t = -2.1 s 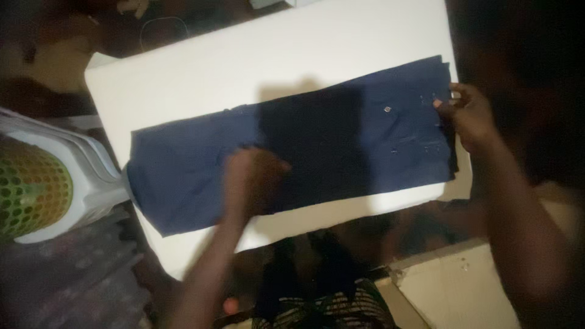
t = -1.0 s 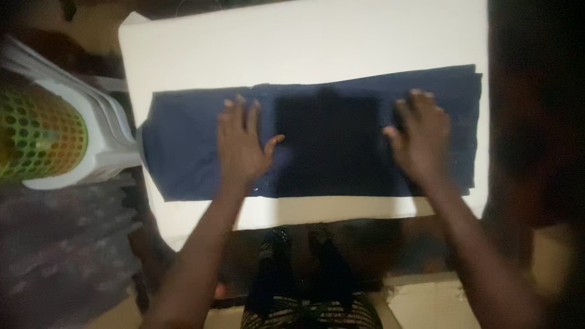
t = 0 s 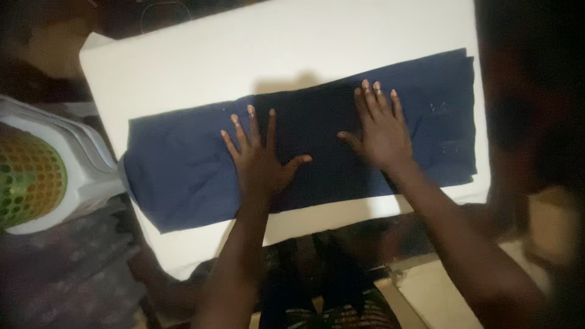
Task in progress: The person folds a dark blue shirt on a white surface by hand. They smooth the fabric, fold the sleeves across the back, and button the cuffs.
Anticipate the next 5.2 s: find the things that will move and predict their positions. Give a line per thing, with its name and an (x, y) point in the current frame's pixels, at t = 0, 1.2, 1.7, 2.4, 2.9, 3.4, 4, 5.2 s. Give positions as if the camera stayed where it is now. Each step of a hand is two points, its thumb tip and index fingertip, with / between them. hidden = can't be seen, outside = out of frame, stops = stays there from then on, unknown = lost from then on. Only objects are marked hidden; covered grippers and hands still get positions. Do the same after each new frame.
left hand: (311, 159)/(270, 110) (305, 161)/(265, 110) (217, 137)/(163, 112) (301, 137)/(271, 102) (310, 140)/(270, 99) (305, 141)/(271, 98) (211, 140)/(172, 114) (217, 231)/(214, 228)
right hand: (336, 135)/(357, 87) (362, 114)/(381, 66) (361, 111)/(381, 65) (297, 132)/(302, 87) (393, 88)/(424, 48) (404, 78)/(436, 43) (441, 62)/(459, 39) (415, 138)/(421, 139)

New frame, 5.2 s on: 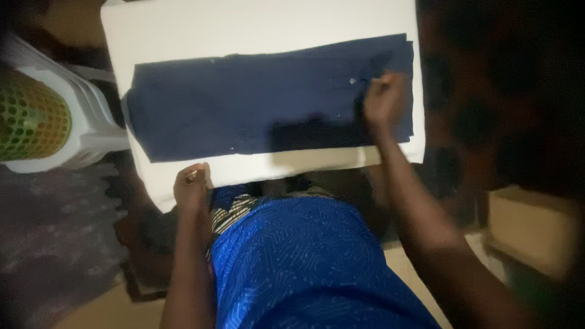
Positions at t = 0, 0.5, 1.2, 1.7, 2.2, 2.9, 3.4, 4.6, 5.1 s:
left hand: (203, 168)/(201, 167) (196, 161)/(198, 165) (192, 159)/(197, 166) (191, 157)/(197, 164) (243, 122)/(237, 129) (241, 121)/(229, 119) (250, 118)/(244, 118) (256, 118)/(245, 107) (304, 110)/(300, 95)
right hand: (374, 80)/(379, 80) (345, 100)/(345, 104) (366, 88)/(379, 86) (365, 96)/(376, 89) (309, 95)/(317, 93) (310, 102)/(309, 99) (308, 108)/(308, 103) (293, 78)/(304, 42) (336, 63)/(347, 51)

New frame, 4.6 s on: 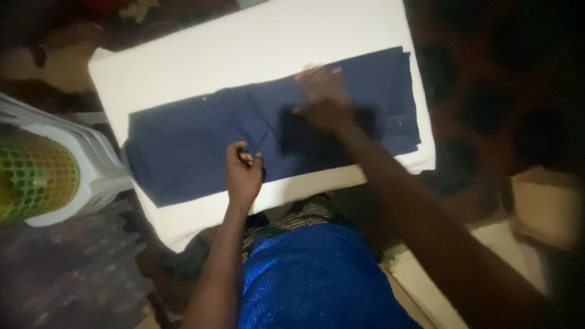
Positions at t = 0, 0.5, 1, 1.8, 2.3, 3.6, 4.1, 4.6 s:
dark blue shirt: (276, 129) (276, 129) (276, 129) (276, 129) (276, 129) (215, 127) (199, 129) (133, 164)
left hand: (260, 156)/(247, 145) (309, 145)/(303, 128) (244, 182)/(242, 179) (199, 174)/(199, 172) (203, 174)/(203, 172) (166, 181)/(171, 186) (152, 184)/(152, 186) (127, 205)/(122, 203)
right hand: (295, 111)/(304, 74) (338, 92)/(348, 78) (284, 132)/(292, 100) (371, 95)/(366, 96) (388, 104)/(394, 95) (137, 120)/(115, 102) (125, 103)/(128, 98) (150, 93)/(135, 94)

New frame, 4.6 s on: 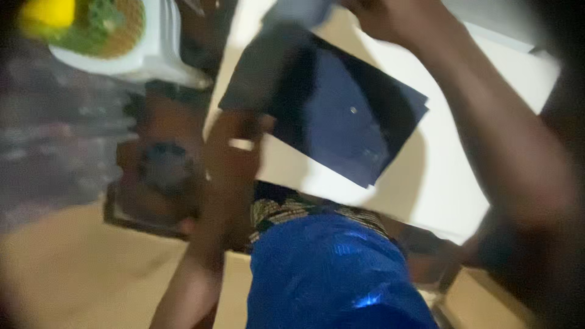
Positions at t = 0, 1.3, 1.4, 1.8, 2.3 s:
dark blue shirt: (315, 91) (319, 99) (323, 93) (342, 85) (342, 85)
left hand: (265, 125)/(257, 118) (347, 178)/(349, 170) (338, 157)/(338, 150) (336, 76)/(331, 40) (323, 76)/(326, 19)
right hand: (355, 24)/(343, 15) (402, 96)/(403, 87) (375, 115)/(384, 101) (338, 89)/(371, 65) (357, 90)/(394, 69)

